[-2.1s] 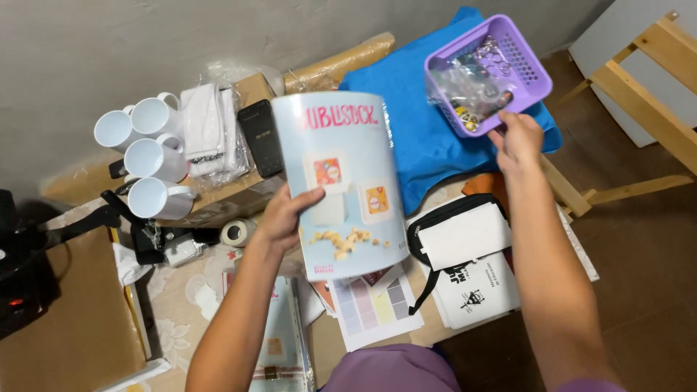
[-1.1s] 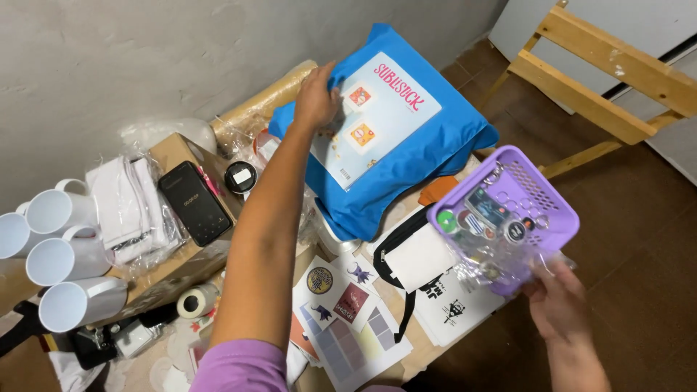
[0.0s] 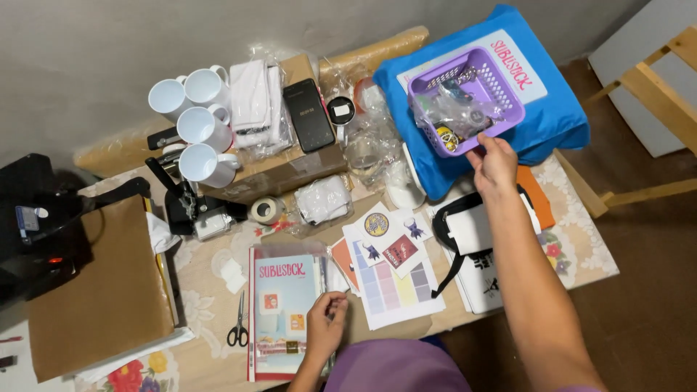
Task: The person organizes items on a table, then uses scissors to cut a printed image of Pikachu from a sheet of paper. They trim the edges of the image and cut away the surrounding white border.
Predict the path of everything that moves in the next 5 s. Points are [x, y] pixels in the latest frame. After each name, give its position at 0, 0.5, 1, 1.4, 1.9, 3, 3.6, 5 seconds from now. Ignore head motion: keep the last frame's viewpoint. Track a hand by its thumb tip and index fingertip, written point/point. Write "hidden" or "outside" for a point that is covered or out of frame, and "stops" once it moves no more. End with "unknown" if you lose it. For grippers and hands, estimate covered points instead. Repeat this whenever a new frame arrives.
purple plastic basket of keychains: [465, 102] [481, 80] [473, 76] stops
blue cloth cover: [485, 109] [485, 109] [489, 106] [497, 102] [551, 68] [523, 76] [539, 70] [524, 76]
left hand: [344, 301]/[347, 299] [371, 282]/[374, 281] [522, 142]/[524, 116] [547, 128]/[552, 82] [542, 29]/[511, 63] [493, 63]/[487, 44] [509, 51]/[512, 32] [496, 47]/[496, 32]
right hand: [482, 134]/[484, 138] [488, 105]/[490, 106] [574, 111]/[571, 133] [569, 111]/[560, 119] [513, 137]/[509, 141] [531, 108]/[539, 98] [534, 98]/[541, 89] [533, 98]/[532, 89]

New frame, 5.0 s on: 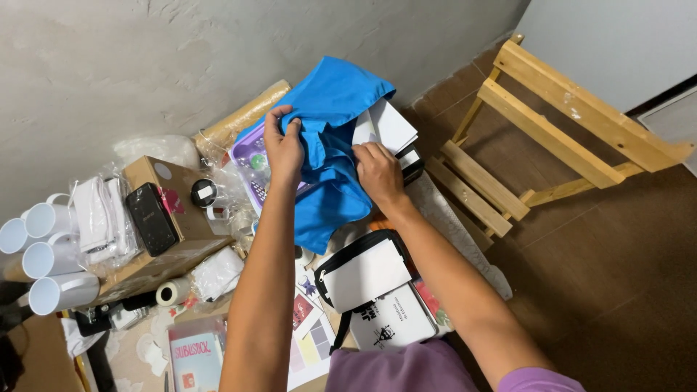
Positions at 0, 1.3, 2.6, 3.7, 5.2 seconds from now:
blue cloth cover: [325, 147] [337, 165] [326, 166] [319, 212] [319, 212]
clear folder with red spine: [198, 359] [198, 359] [198, 359] outside outside
Sublistick paper pack: [196, 364] [196, 364] [196, 364] [204, 388] outside
left hand: [296, 123]/[291, 109] [253, 189]/[224, 192] [278, 232]/[253, 228] outside outside
right hand: [360, 153]/[353, 147] [400, 107]/[403, 93] [333, 219]/[331, 196] [238, 386]/[249, 371] outside/[216, 383]

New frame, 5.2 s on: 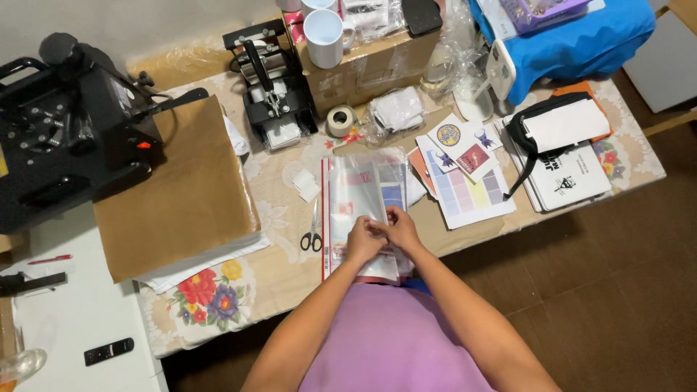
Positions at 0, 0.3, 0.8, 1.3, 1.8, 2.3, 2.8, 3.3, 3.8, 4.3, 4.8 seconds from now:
Sublistick paper pack: [357, 212] [357, 212] [372, 212] [382, 205] [382, 208] [385, 209] [412, 163] outside [552, 68] [612, 95] [617, 98]
white paper sheet: hidden hidden hidden hidden hidden hidden hidden [521, 99] [499, 126] [509, 101] [532, 130]
left hand: [386, 241]/[373, 221] [374, 227]/[365, 215] [288, 222]/[277, 208] [305, 222]/[296, 206] [330, 227]/[313, 208] [320, 240]/[301, 226] [320, 236]/[307, 223] [336, 228]/[317, 219] [537, 170]/[502, 132] [513, 162]/[507, 145] [497, 163]/[498, 164]
right hand: [368, 222]/[379, 212] [382, 213]/[391, 215] [402, 207]/[408, 200] [414, 191]/[415, 182] [402, 198]/[398, 196] [393, 204]/[392, 204] [446, 153]/[444, 152] [665, 35]/[666, 40] [567, 99]/[558, 89] [549, 119]/[535, 104] [557, 123]/[547, 109]

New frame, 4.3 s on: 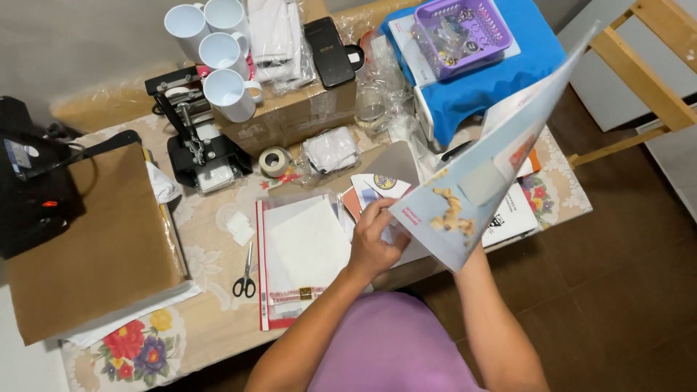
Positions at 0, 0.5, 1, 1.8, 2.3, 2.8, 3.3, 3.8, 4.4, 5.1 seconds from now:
purple plastic basket of keychains: [462, 36] [462, 36] [462, 36] [462, 36] [462, 36] [462, 29] outside [463, 18] [471, 21] [466, 31]
Sublistick paper pack: [490, 169] [497, 169] [536, 200] [569, 171] [525, 159] [619, 73] [480, 22] [474, 33] stops
white paper sheet: [394, 174] [390, 222] [301, 223] [315, 229] [330, 225] [330, 225] [330, 225] [330, 225] [330, 225] [307, 242]
left hand: [411, 227]/[405, 210] [373, 243]/[375, 244] [240, 229]/[240, 227] [323, 285]/[324, 266] [451, 90]/[455, 65] [440, 67]/[443, 62] [420, 4]/outside [448, 62]/[454, 52] [462, 68]/[461, 44] [323, 266]/[303, 266]
right hand: [452, 178]/[440, 162] [461, 180]/[451, 167] [482, 191]/[465, 173] [516, 163]/[510, 160] [559, 152]/[550, 147] [633, 84]/[643, 71] [498, 43]/[497, 44] [480, 69]/[474, 69] [469, 74]/[463, 77] [381, 236]/[374, 229]

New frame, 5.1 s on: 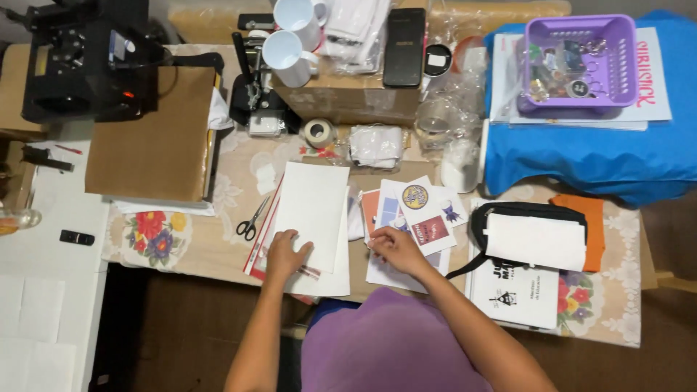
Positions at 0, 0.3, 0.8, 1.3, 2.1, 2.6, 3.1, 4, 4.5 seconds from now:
white paper sheet: [310, 216] [312, 219] [320, 238] [362, 233] [410, 229] [393, 240] [315, 233] [312, 222] [309, 226]
white paper sheet: [325, 278] [325, 278] [325, 278] [325, 278] [320, 233] [294, 228] [257, 221] [251, 201] [256, 203]
left hand: [311, 244]/[297, 234] [292, 238]/[269, 229] [292, 268]/[285, 254] [318, 317]/[319, 262] [348, 269]/[333, 239] [281, 247]/[281, 231] [213, 229]/[214, 215] [202, 199]/[204, 184] [205, 202]/[205, 188]
right hand: [372, 246]/[370, 236] [328, 245]/[344, 234] [335, 264]/[351, 256] [377, 252]/[382, 248] [424, 251]/[430, 245] [405, 264]/[411, 259] [324, 255]/[334, 249] [320, 242]/[333, 238] [270, 236]/[297, 225]

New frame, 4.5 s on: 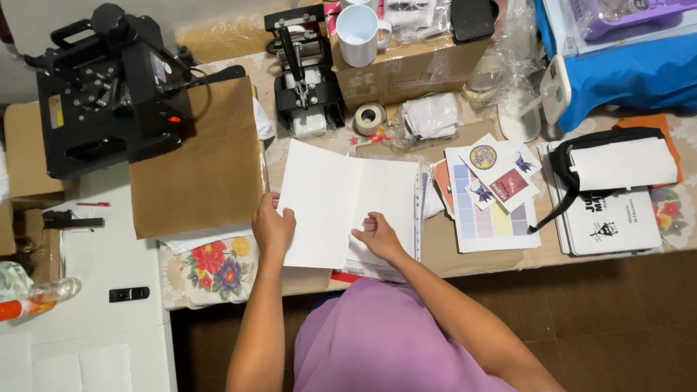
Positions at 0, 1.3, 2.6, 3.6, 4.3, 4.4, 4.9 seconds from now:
clear folder with red spine: [372, 223] [377, 219] [376, 220] [375, 221] [359, 218] [360, 217] [369, 219]
white paper sheet: [321, 205] [372, 198] hidden hidden hidden hidden hidden
left hand: [285, 211]/[279, 198] [389, 223]/[387, 215] [389, 215]/[369, 214] [365, 214]/[348, 207] [296, 205]/[294, 176] [297, 206]/[292, 170] [318, 206]/[326, 196]
right hand: [352, 232]/[370, 216] [387, 228]/[398, 207] [382, 239]/[380, 228] [348, 231]/[351, 221] [410, 236]/[419, 231] stops

